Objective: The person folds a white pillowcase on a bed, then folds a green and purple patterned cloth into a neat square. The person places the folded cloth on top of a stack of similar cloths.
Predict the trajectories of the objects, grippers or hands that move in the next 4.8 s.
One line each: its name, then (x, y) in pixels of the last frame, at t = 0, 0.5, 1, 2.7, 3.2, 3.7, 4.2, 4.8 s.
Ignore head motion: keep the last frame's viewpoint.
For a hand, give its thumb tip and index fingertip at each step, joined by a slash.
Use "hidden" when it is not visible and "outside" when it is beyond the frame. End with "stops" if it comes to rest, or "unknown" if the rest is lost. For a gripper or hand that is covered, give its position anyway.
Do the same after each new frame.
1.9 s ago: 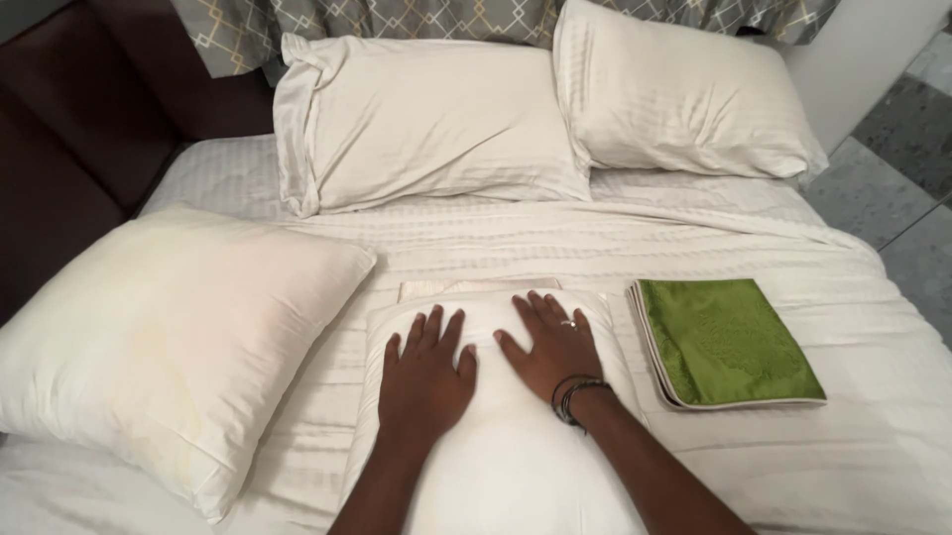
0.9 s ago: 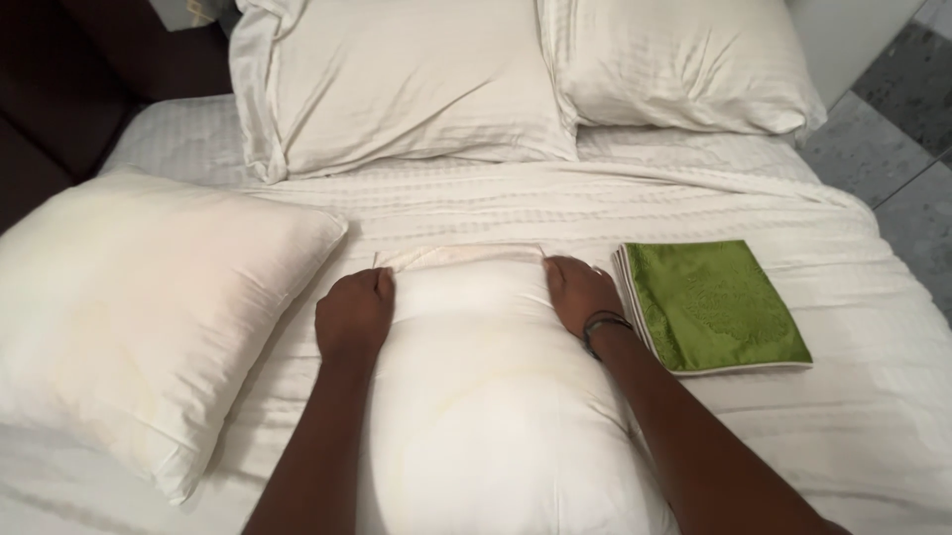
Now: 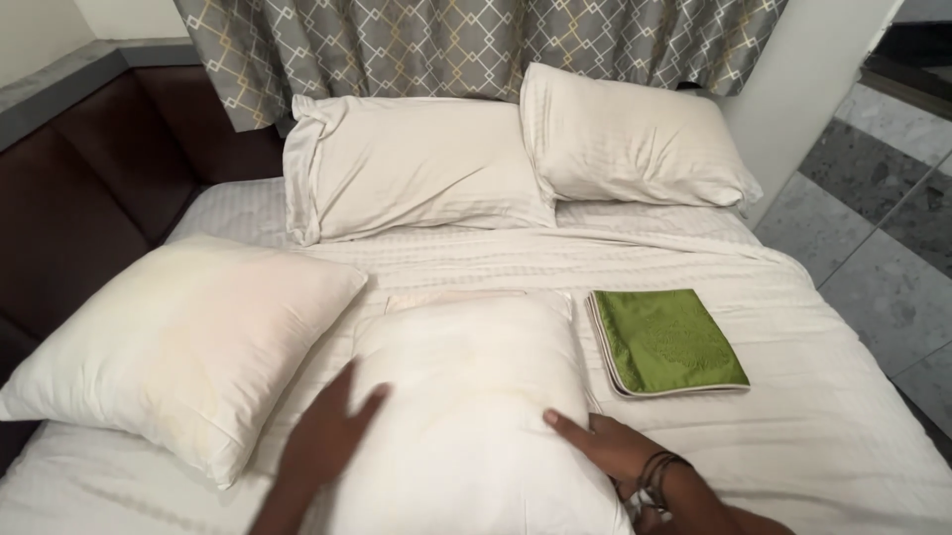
white square cushion insert: (464, 424) (481, 383) (463, 417) (463, 387) (404, 341) (148, 289) (151, 298) (96, 281)
yellowed off-white cushion insert: (193, 342) (193, 342) (193, 342) (193, 342) (193, 342) (193, 342) (193, 342) (133, 409)
left hand: (397, 393)/(362, 359) (386, 440)/(374, 428) (466, 470)/(466, 453) (409, 429)/(400, 412) (328, 368)/(314, 356) (138, 338)/(103, 329) (89, 374)/(107, 372) (88, 379)/(69, 412)
right hand: (549, 407)/(583, 412) (617, 316)/(612, 286) (533, 338)/(544, 288) unknown

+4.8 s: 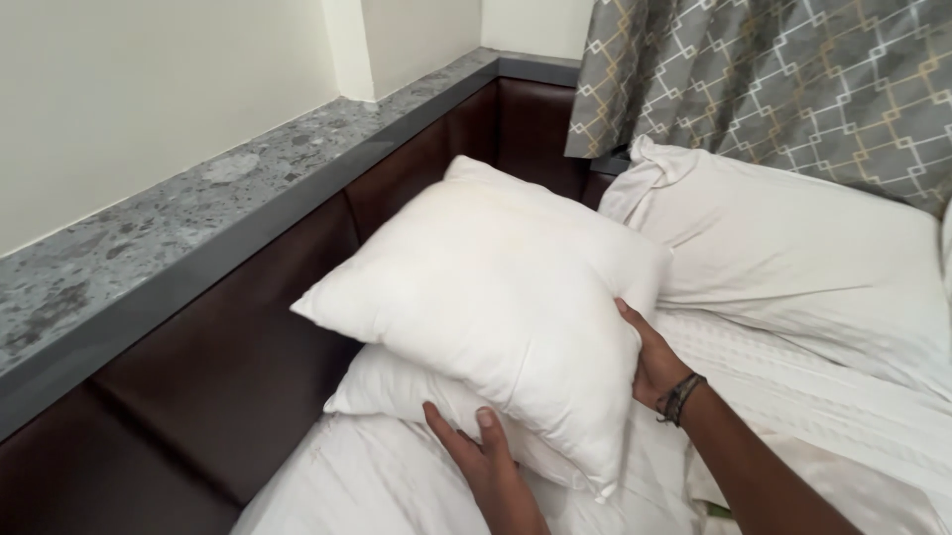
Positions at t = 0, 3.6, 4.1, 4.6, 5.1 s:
white square cushion insert: (498, 297) (455, 294) stops
green and purple cushion cover with cream back: (826, 490) outside outside outside outside
left hand: (482, 405)/(430, 409) (775, 505)/(774, 498) (705, 459)/(676, 421) (642, 497)/(651, 465) (717, 441)/(676, 483)

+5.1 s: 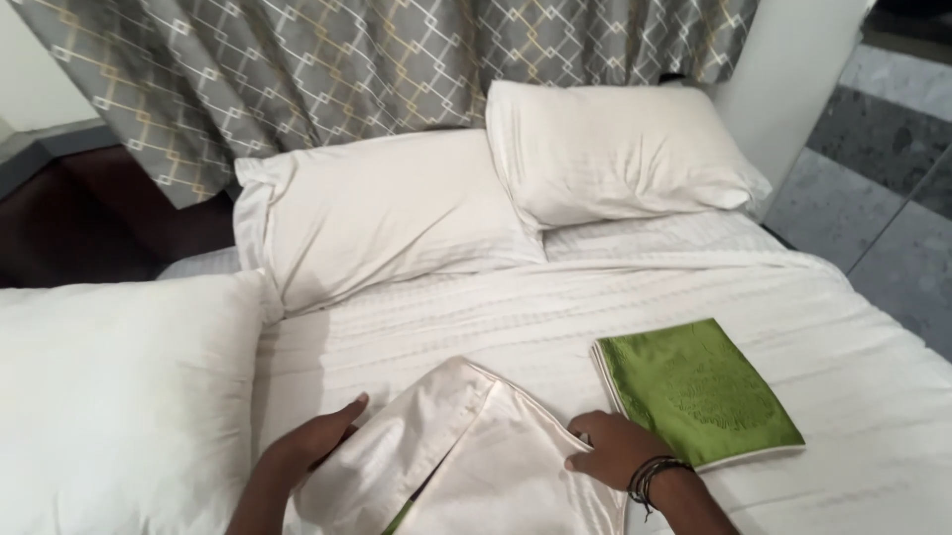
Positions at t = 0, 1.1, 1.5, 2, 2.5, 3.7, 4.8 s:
green and purple cushion cover with cream back: (476, 483) (495, 468) (475, 472) (450, 522) (455, 511) (461, 518) (443, 483)
left hand: (361, 396)/(364, 446) (450, 337)/(445, 335) (409, 379)/(409, 361) outside (255, 529)/outside (281, 499)/(290, 500) outside
right hand: (570, 464)/(578, 430) (629, 473)/(620, 443) (625, 452)/(623, 435) outside unknown

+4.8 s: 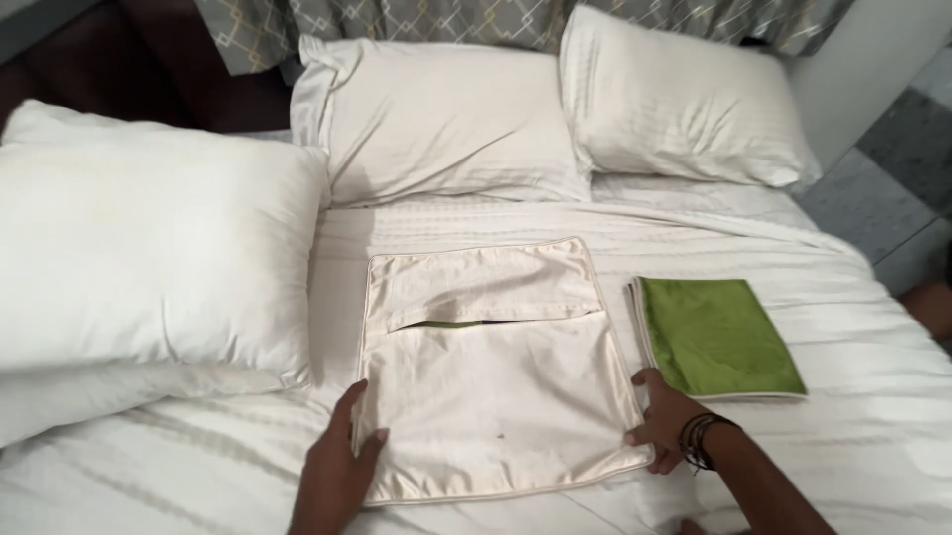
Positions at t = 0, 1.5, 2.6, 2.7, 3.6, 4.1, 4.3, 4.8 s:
left hand: (390, 438)/(360, 385) (404, 356)/(408, 332) (419, 367)/(431, 350) (419, 365)/(429, 351) (413, 356)/(416, 344) (430, 372)/(435, 356) (430, 363)/(429, 348) (380, 352)/(378, 341)
right hand: (621, 438)/(637, 375) (597, 335)/(598, 327) (613, 345)/(612, 346) (612, 342)/(609, 341) (591, 340)/(593, 339) (594, 339)/(601, 338) (606, 333)/(616, 328) (621, 339)/(620, 339)

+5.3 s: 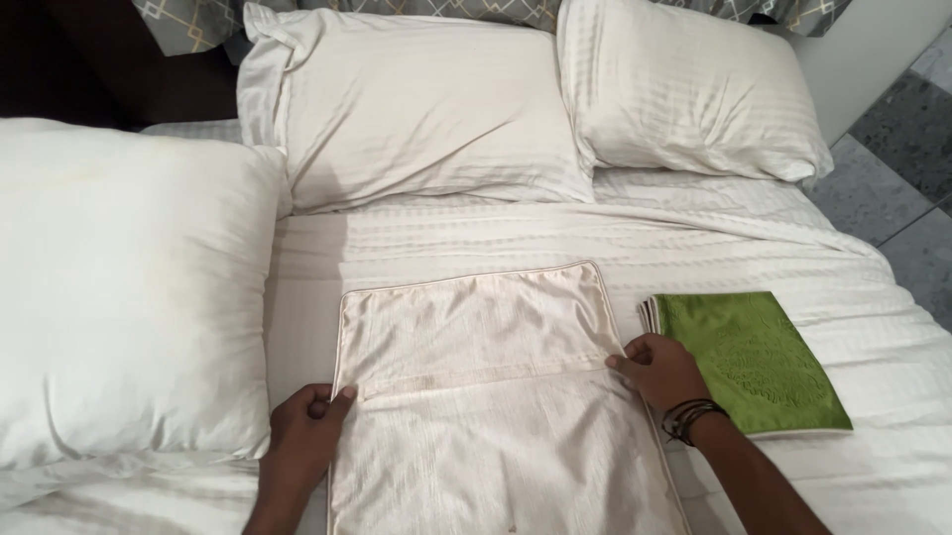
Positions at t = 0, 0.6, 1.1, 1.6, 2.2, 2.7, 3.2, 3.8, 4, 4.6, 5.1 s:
green and purple cushion cover with cream back: (488, 409) (487, 414) (485, 411) (487, 415) (508, 441) (506, 439) (515, 478) (498, 430) (503, 429) (493, 427) (493, 427)
left hand: (351, 389)/(336, 403) (346, 395)/(335, 402) (340, 402)/(322, 390) outside/(368, 529) (319, 516)/(325, 495) outside outside (355, 387)/(349, 377) (357, 385)/(351, 375) (462, 417)/(452, 373) (452, 448)/(407, 371)
right hand: (610, 361)/(628, 365) (620, 357)/(628, 352) (617, 378)/(635, 343) outside/(651, 499) (685, 397)/(676, 383) outside/(685, 524) (703, 501)/(687, 491) (624, 331)/(620, 332) (612, 326)/(612, 323) (527, 386)/(521, 350) (541, 407)/(557, 339)

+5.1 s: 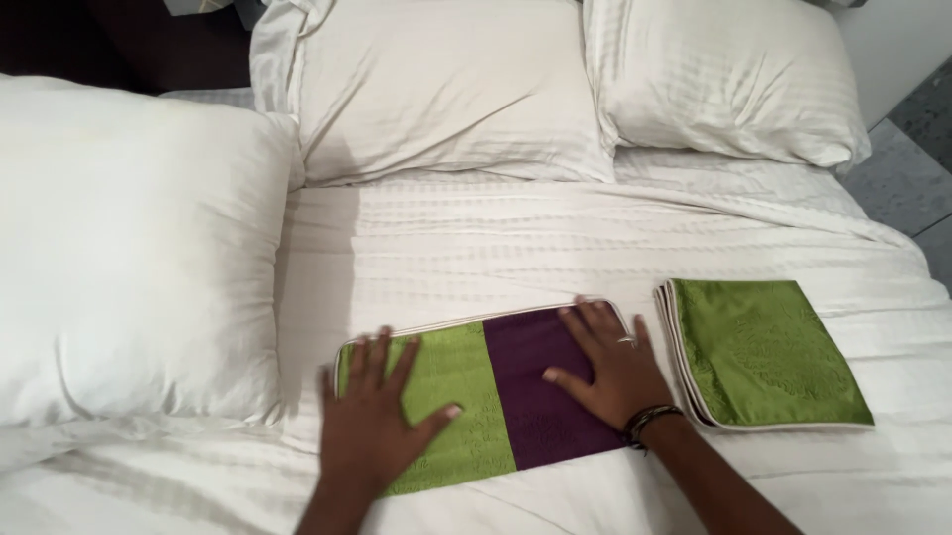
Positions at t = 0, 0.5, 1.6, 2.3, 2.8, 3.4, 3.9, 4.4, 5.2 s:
green and purple cushion cover with cream back: (498, 392) (498, 392) (498, 392) (501, 381) (498, 376) (521, 422) (529, 393) (506, 363) (498, 381)
left hand: (455, 408)/(412, 332) (466, 389)/(447, 335) (507, 425)/(485, 369) (367, 417)/(321, 393) (373, 443)/(364, 445) (410, 426)/(400, 418) (514, 281)/(503, 299) (445, 313)/(438, 330) (415, 490)/(396, 456)
right hand: (548, 374)/(567, 307) (499, 393)/(488, 339) (507, 407)/(498, 353) (611, 361)/(647, 307) (616, 321)/(622, 308) (610, 336)/(656, 295) (623, 297)/(640, 269) (569, 356)/(590, 347) (544, 522)/(570, 467)

